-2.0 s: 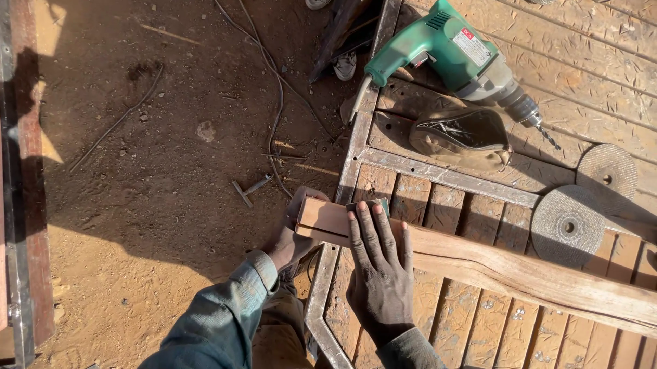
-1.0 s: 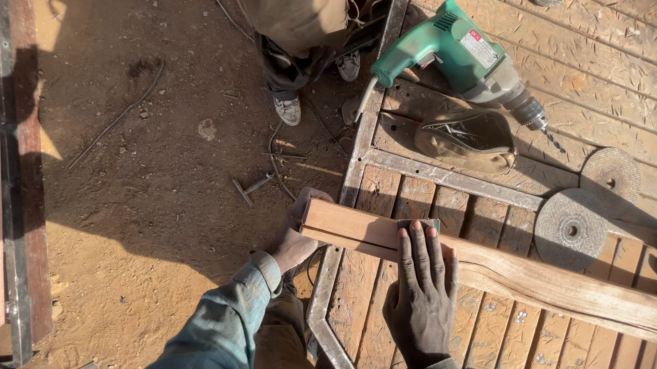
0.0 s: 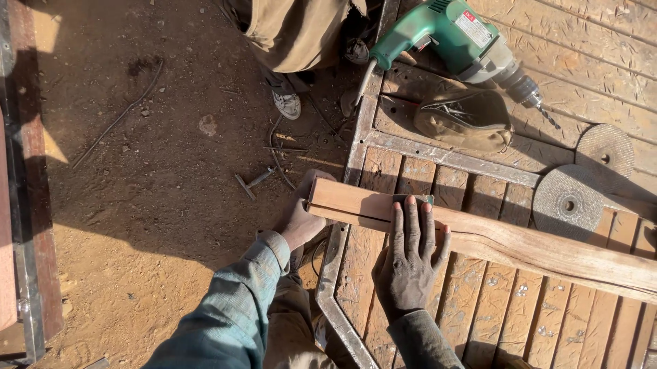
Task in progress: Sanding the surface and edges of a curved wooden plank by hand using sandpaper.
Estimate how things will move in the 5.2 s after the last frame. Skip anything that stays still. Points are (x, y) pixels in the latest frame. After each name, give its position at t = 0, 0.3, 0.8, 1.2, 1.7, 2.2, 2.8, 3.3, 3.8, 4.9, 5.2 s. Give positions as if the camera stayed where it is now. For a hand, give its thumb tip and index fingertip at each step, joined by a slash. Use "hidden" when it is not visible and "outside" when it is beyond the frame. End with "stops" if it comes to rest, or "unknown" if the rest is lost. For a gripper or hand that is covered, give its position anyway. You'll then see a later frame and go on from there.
long curved wooden plank: (503, 244) (504, 245) (513, 245) (513, 249) (518, 249) (520, 250) (589, 267) (621, 269) (645, 270) outside outside
folded green-backed sandpaper: (415, 203) (414, 203) (432, 206) (436, 206) (444, 207) (431, 199) (517, 218) (582, 250) (650, 262) outside outside
left hand: (335, 212)/(332, 203) (321, 214)/(326, 170) (369, 234)/(373, 194) (367, 236)/(376, 188) (369, 237)/(375, 189) (370, 233)/(377, 186) (492, 223)/(472, 214) (462, 196)/(438, 201) (462, 197)/(434, 207) outside/(636, 263) outside
right hand: (393, 242)/(400, 205) (392, 245)/(399, 206) (411, 256)/(415, 210) (422, 256)/(423, 209) (423, 255)/(429, 209) (411, 253)/(419, 202) (501, 273)/(516, 223) (560, 292)/(593, 255) (603, 304)/(648, 268) outside outside

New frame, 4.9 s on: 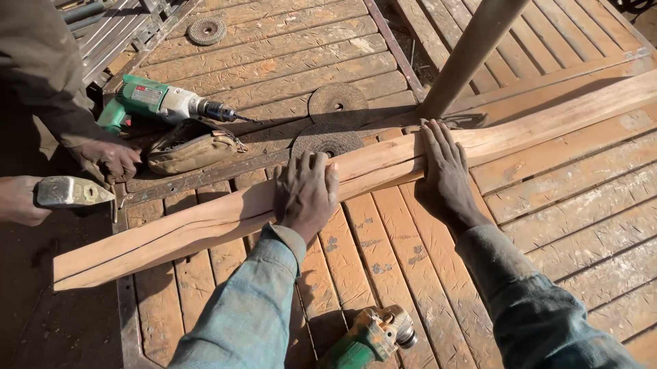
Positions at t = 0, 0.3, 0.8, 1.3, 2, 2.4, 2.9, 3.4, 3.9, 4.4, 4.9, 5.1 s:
long curved wooden plank: (390, 164) (446, 151) (456, 149) (468, 147) (475, 149) (481, 143) (488, 144) (479, 145) (517, 126) (503, 131) stops
folded green-backed sandpaper: (431, 127) (448, 128) (490, 129) (492, 123) (504, 124) outside (594, 90) (514, 115) (593, 92) outside outside outside
left hand: (331, 166)/(322, 167) (440, 139)/(424, 128) (434, 140)/(415, 136) (434, 137)/(416, 136) (430, 138)/(416, 142) (428, 138)/(415, 144) (432, 133)/(417, 141) (433, 130)/(410, 136) (535, 137)/(491, 114) (479, 161)/(454, 129) (474, 169)/(451, 137) (475, 167)/(452, 136)
right hand: (428, 184)/(423, 125) (450, 173)/(445, 125) (478, 179)/(474, 128) (487, 169)/(482, 121) (501, 159)/(492, 121) (637, 101)/(639, 68) (629, 114)/(629, 68) (507, 162)/(501, 115) (601, 126)/(596, 84) outside outside outside

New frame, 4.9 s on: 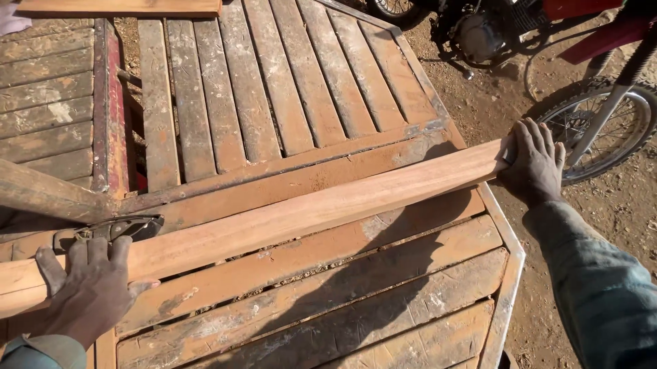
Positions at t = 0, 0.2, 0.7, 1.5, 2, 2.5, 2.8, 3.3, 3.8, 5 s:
long curved wooden plank: (246, 230) (247, 230) (246, 230) (233, 234) (287, 206) (288, 222) (312, 209) (337, 193) (354, 185) (354, 182)
folded green-backed sandpaper: (511, 153) (511, 144) (489, 154) (453, 169) (512, 161) (592, 168) (584, 151) (576, 134) (537, 153) (553, 153)
left hand: (157, 288)/(120, 247) (157, 285)/(120, 246) (158, 286)/(120, 248) (186, 274)/(157, 227) (383, 214)/(359, 171) (413, 206)/(392, 168) (426, 201)/(418, 152) (517, 161)/(516, 126) (513, 157)/(514, 136) (510, 159)/(513, 136)
right hand: (505, 155)/(512, 127) (498, 166)/(510, 124) (498, 156)/(501, 122) (451, 188)/(450, 146) (508, 170)/(501, 130) (594, 177)/(576, 144) (585, 166)/(568, 126) (594, 151)/(549, 122) (555, 168)/(535, 130) (557, 158)/(545, 126)

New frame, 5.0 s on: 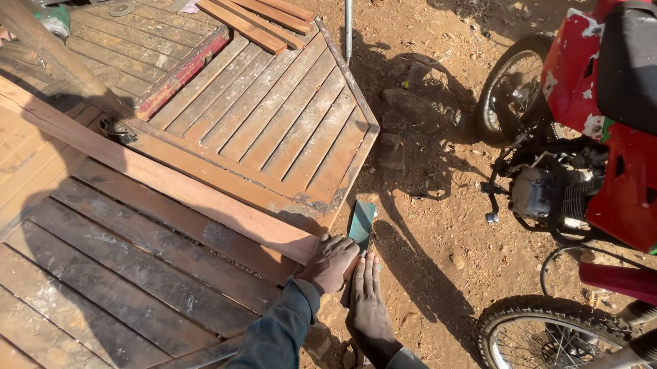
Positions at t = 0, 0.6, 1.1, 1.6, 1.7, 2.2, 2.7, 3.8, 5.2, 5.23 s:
long curved wooden plank: (154, 175) (160, 180) (164, 179) (169, 185) (170, 184) (173, 183) (170, 186) (174, 188) stops
folded green-backed sandpaper: (349, 289) (346, 297) (375, 277) (356, 283) (354, 284) (353, 277) (343, 280) (369, 267) (351, 294) (351, 293)
right hand: (354, 297)/(360, 263) (356, 306)/(355, 268) (372, 293)/(373, 257) (341, 296)/(359, 266) (342, 298)/(360, 269) (345, 296)/(362, 266) (351, 300)/(351, 271) (367, 281)/(366, 254) (341, 297)/(343, 309) (343, 297)/(349, 311)

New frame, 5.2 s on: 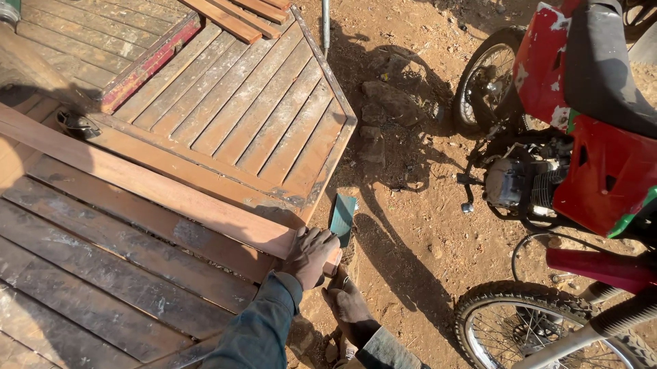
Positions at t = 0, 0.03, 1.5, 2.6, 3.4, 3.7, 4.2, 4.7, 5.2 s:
long curved wooden plank: (144, 183) (146, 184) (151, 184) (151, 185) (148, 181) (145, 179) (147, 181) (128, 190) (127, 197)
folded green-backed sandpaper: (331, 286) (331, 285) (339, 273) (342, 269) (344, 277) (355, 284) (367, 293) (359, 292) (357, 297)
left hand: (316, 257)/(333, 245) (316, 255)/(333, 245) (328, 269)/(334, 241) (318, 261)/(335, 238) (322, 265)/(339, 235) (319, 263)/(337, 231) (337, 275)/(337, 243) (329, 279)/(335, 253) (320, 289)/(333, 257)
right hand: (321, 290)/(323, 301) (323, 290)/(329, 303) (325, 278)/(337, 276) (327, 271)/(340, 273) (332, 276)/(348, 278) (349, 279)/(360, 283) (362, 282)/(369, 283) (356, 281)/(363, 286) (352, 286)/(358, 288)

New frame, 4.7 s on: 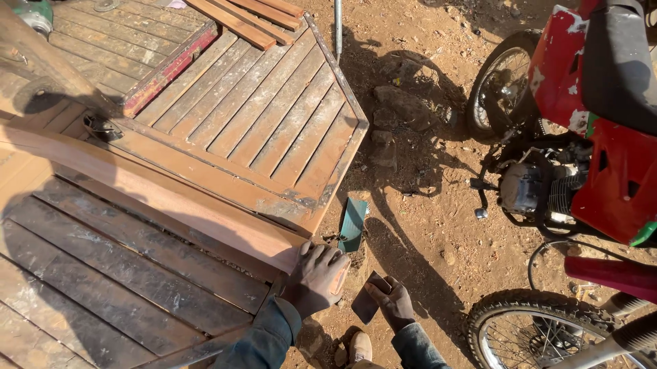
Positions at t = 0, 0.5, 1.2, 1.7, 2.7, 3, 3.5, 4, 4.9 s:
folded green-backed sandpaper: (371, 297) (368, 302) (377, 303) (372, 303) (339, 297) (339, 299) (336, 294) (358, 300) (350, 302)
left hand: (340, 283)/(346, 257) (331, 293)/(345, 261) (335, 305)/(345, 277) (331, 308)/(339, 283) (325, 322)/(331, 279) (322, 322)/(331, 277) (322, 319)/(332, 278) (337, 313)/(333, 275) (329, 318)/(336, 272)
right hand: (367, 286)/(374, 291) (364, 292)/(369, 293) (371, 291)/(375, 285) (363, 293)/(367, 287) (340, 315)/(343, 273) (339, 312)/(345, 273) (337, 293)/(334, 275) (362, 317)/(360, 280) (338, 300)/(347, 282)

